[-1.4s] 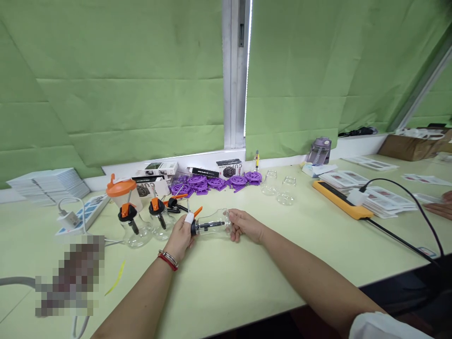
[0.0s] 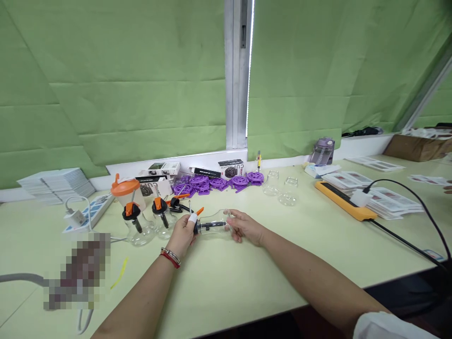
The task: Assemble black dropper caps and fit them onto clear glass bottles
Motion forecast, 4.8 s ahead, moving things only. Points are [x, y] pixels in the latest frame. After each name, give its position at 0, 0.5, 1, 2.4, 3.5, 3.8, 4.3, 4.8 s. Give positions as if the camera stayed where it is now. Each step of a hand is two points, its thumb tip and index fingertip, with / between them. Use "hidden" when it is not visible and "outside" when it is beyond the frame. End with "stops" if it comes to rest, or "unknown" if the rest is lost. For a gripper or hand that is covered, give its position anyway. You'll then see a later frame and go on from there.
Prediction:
clear glass bottle: [217, 224] [216, 224] [216, 225] [214, 192] stops
black dropper cap with orange lever: [197, 226] [197, 226] [196, 226] [212, 178] stops
black dropper cap with orange lever: [177, 205] [177, 205] [177, 205] [177, 205] [196, 227] [196, 229] [197, 227] [193, 224]
clear glass bottle: [289, 192] [289, 192] [289, 192] [289, 192] [289, 192] [288, 190] [293, 183] [241, 211]
right hand: [226, 219]/[223, 216] [227, 217]/[224, 218] [225, 225]/[224, 203] [193, 216]/[193, 208] [228, 221]/[232, 206] [275, 191]/[304, 187] [282, 192]/[301, 190] [257, 216]/[244, 197]

